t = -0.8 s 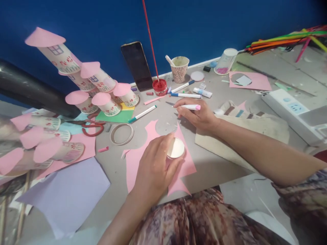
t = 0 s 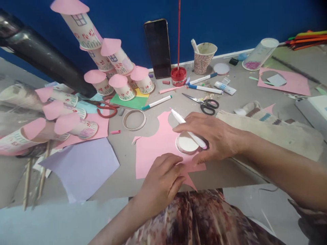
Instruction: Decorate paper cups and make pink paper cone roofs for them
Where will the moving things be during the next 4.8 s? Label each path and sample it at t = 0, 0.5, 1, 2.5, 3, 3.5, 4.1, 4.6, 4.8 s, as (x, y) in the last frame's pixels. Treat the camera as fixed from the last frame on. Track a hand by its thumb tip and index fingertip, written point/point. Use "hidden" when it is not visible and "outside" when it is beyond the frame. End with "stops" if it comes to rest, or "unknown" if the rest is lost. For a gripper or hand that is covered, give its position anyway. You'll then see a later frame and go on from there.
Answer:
small decorated paper cup without a roof: (188, 142) (182, 139) (177, 142) (169, 143) (168, 140) (169, 142) (168, 136) stops
white marker with pink end: (188, 129) (186, 126) (203, 112) hidden (200, 131) (199, 127) (182, 103) (178, 99) (178, 101)
left hand: (182, 174)/(187, 169) (176, 162)/(170, 142) (181, 148)/(173, 130) (153, 155)/(161, 148) (152, 150)/(161, 144) (155, 153)/(161, 147) (160, 154)/(167, 144) (157, 153)/(165, 144) (158, 151)/(164, 145)
right hand: (188, 163)/(173, 134) (180, 157)/(170, 128) (193, 118)/(190, 116) unknown

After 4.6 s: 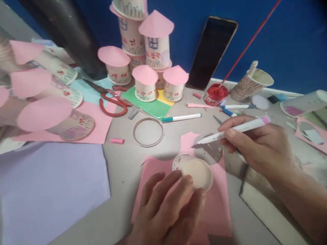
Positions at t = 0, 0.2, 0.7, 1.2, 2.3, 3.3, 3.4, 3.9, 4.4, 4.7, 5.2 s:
small decorated paper cup without a roof: (193, 172) (186, 172) (186, 176) (195, 177) (197, 175) (194, 169) (193, 168) (193, 161) stops
white marker with pink end: (232, 131) (229, 134) (226, 140) (223, 140) (211, 140) (230, 153) (237, 165) (243, 211) (220, 240) (209, 243) hidden
left hand: (182, 202)/(200, 194) (181, 196)/(195, 193) (184, 200)/(197, 197) (190, 202)/(197, 202) (192, 204)/(201, 200) (187, 211)/(204, 199) (184, 208)/(206, 199) (177, 207)/(207, 199) (181, 211)/(206, 198) (179, 210)/(206, 196) (173, 227)/(201, 189)
right hand: (221, 129)/(222, 137) (218, 133)/(217, 139) (215, 139)/(213, 145) (217, 140)/(207, 140) (204, 139)/(202, 143) (221, 153)/(220, 158) (227, 161)/(224, 167) (233, 205)/(225, 205) (207, 236)/(203, 229) (197, 234)/(189, 229) unknown

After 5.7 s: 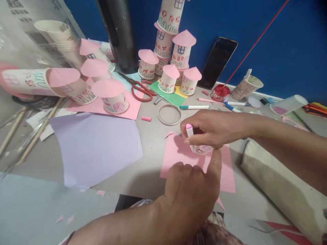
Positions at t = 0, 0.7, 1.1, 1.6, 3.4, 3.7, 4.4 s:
small decorated paper cup without a roof: (202, 146) (206, 142) (205, 140) (205, 141) (224, 111) stops
white marker with pink end: (191, 136) (192, 122) (218, 115) (248, 115) (254, 104) (253, 109) (253, 107)
pink paper sheet with curved cutouts: (197, 160) (197, 160) (197, 160) (197, 160) (222, 162) (205, 160) (219, 159)
left hand: (197, 181)/(214, 149) (197, 179)/(213, 150) (197, 178)/(210, 152) (212, 154)/(214, 126) (192, 157)/(189, 139) (175, 149)/(163, 141) (178, 151)/(170, 155)
right hand: (188, 141)/(192, 144) (187, 121)/(191, 125) (212, 113)/(214, 118) (246, 115)/(238, 114) (259, 111)/(251, 107) (257, 112)/(251, 110) (259, 112)/(254, 109)

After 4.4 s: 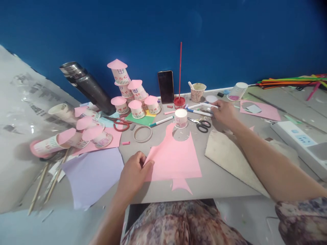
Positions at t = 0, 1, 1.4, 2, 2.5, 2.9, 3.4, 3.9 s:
pink paper sheet with curved cutouts: (175, 158) (177, 159) (179, 159) (173, 159) (170, 159) (169, 165) (167, 162) (167, 162)
thin tape ring: (143, 134) (143, 134) (143, 134) (143, 134) (143, 134) (143, 134) (143, 133) (164, 153)
left hand: (150, 161)/(143, 166) (160, 163)/(160, 157) (160, 167)/(164, 165) (159, 159)/(154, 148) (152, 172)/(149, 159) (155, 161)/(154, 146) (141, 140)/(144, 143) (158, 162)/(164, 164)
right hand: (213, 108)/(211, 106) (211, 108)/(209, 107) (212, 108)/(210, 106) (210, 108)/(208, 107) (208, 109)/(205, 107) stops

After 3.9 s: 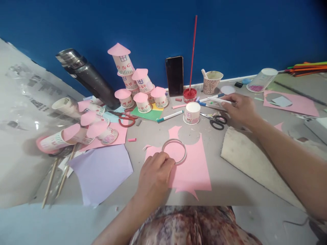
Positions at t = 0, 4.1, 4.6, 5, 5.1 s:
white marker with pink end: (220, 100) (215, 102) (211, 109) (213, 113) (213, 113)
right hand: (224, 103)/(221, 101) (220, 106)/(216, 107) (215, 111)/(214, 113) (221, 106)/(221, 109) (220, 106)/(220, 110)

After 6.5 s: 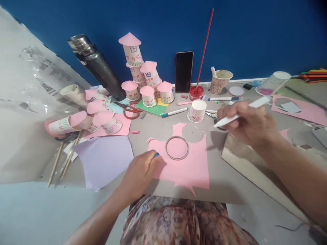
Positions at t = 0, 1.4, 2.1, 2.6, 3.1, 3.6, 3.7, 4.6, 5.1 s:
white marker with blue tip: (242, 112) (149, 133) (156, 126) (181, 124) (201, 153) (193, 173) (192, 176) (205, 173) (186, 147)
blue marker cap: (156, 155) (155, 120) stops
left hand: (164, 154)/(157, 166) (181, 171)/(182, 159) (182, 173)/(181, 159) (183, 173)/(181, 158) (182, 173)/(183, 158) (172, 169)/(181, 149) (170, 168)/(179, 147) (169, 169)/(182, 159) (167, 176)/(179, 157)
right hand: (226, 104)/(217, 121) (149, 133)/(161, 136) (158, 125)/(167, 128) (181, 124)/(184, 128) (197, 151)/(197, 153) (190, 167)/(190, 166) (188, 170)/(188, 168) (204, 164)/(202, 164) (183, 140)/(187, 144)

